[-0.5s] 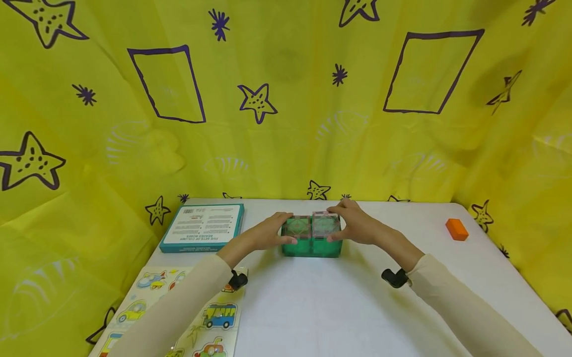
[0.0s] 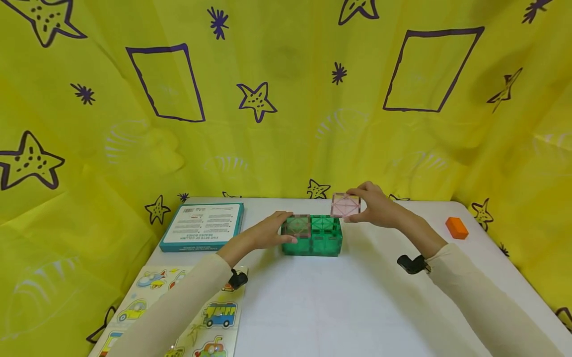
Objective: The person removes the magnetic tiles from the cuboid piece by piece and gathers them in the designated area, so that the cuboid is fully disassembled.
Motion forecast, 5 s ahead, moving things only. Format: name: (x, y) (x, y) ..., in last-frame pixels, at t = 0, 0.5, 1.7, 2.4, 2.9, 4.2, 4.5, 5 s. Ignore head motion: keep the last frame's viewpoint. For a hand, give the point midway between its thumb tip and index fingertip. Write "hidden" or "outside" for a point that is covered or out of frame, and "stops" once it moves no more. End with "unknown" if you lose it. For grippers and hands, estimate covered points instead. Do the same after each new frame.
pink square magnetic tile: (346, 206) (378, 204) (406, 221) stops
right hand: (351, 206) (382, 205) (415, 227) unknown

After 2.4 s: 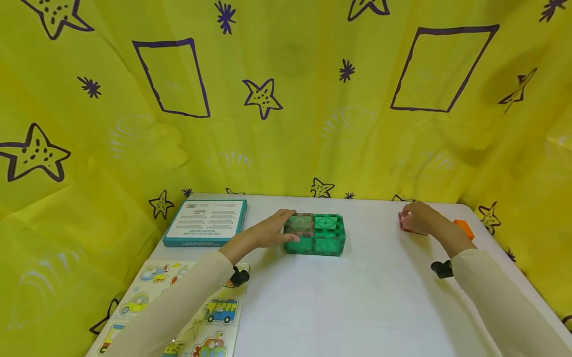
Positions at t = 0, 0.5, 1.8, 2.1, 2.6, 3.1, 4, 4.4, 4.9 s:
green square magnetic tile: (343, 234) (343, 234) (347, 234) (349, 236) (350, 237) (352, 240) (352, 240) (358, 234) (377, 219)

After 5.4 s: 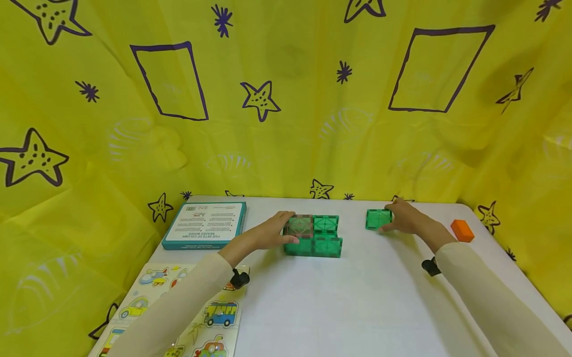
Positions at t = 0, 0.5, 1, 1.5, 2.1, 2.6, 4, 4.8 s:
green square magnetic tile: (327, 248) (327, 248) (327, 248) (327, 248) (327, 248) (327, 248) (346, 256) (365, 217)
right hand: (387, 220) (385, 224) (384, 225) (344, 217) (334, 244) (333, 247) (352, 249) (371, 210)

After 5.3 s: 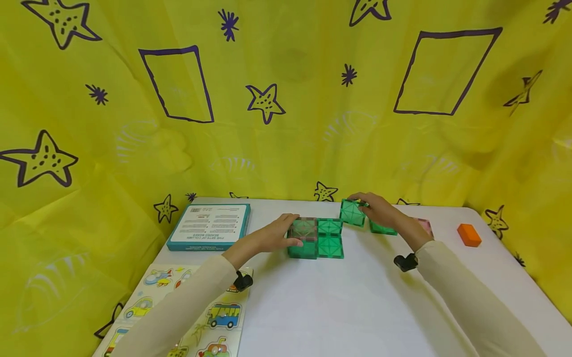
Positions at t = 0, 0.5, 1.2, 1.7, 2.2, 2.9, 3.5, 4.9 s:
green square magnetic tile: (353, 213) (353, 218) (351, 220) (349, 222) stops
green square magnetic tile: (330, 227) (330, 227) (330, 227) (330, 227) (330, 227) (330, 227) (322, 227) (327, 212)
right hand: (358, 205) (356, 210) (355, 213) (354, 216) (355, 216) (327, 211) (326, 223) (335, 208)

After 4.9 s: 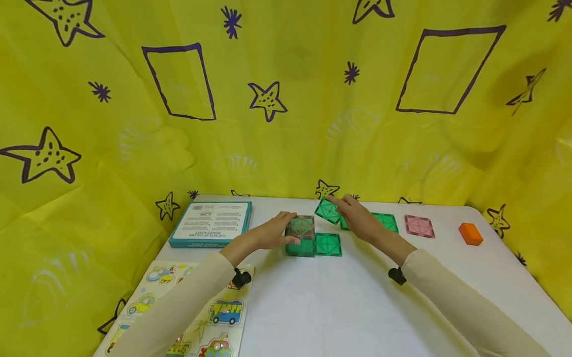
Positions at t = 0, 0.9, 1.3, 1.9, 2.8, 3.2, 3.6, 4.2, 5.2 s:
green square magnetic tile: (329, 210) (381, 216) (405, 232) (431, 258) (433, 266) stops
right hand: (336, 206) (394, 210) (417, 225) (447, 248) (450, 260) (426, 247) (363, 239) (332, 243) (339, 243)

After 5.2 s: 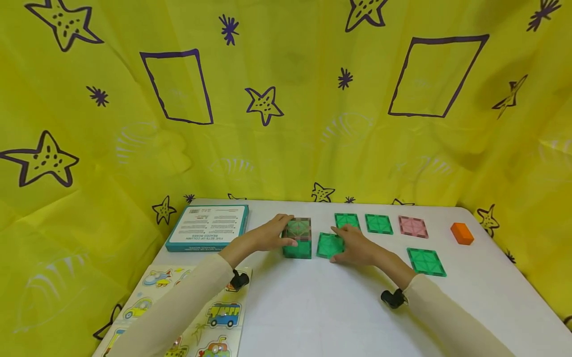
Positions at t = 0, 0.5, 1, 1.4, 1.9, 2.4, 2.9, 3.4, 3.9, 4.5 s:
green square magnetic tile: (331, 246) (360, 245) (383, 255) stops
right hand: (335, 244) (363, 246) (385, 256) (388, 262) (387, 263) (357, 235) (316, 219) (304, 227) stops

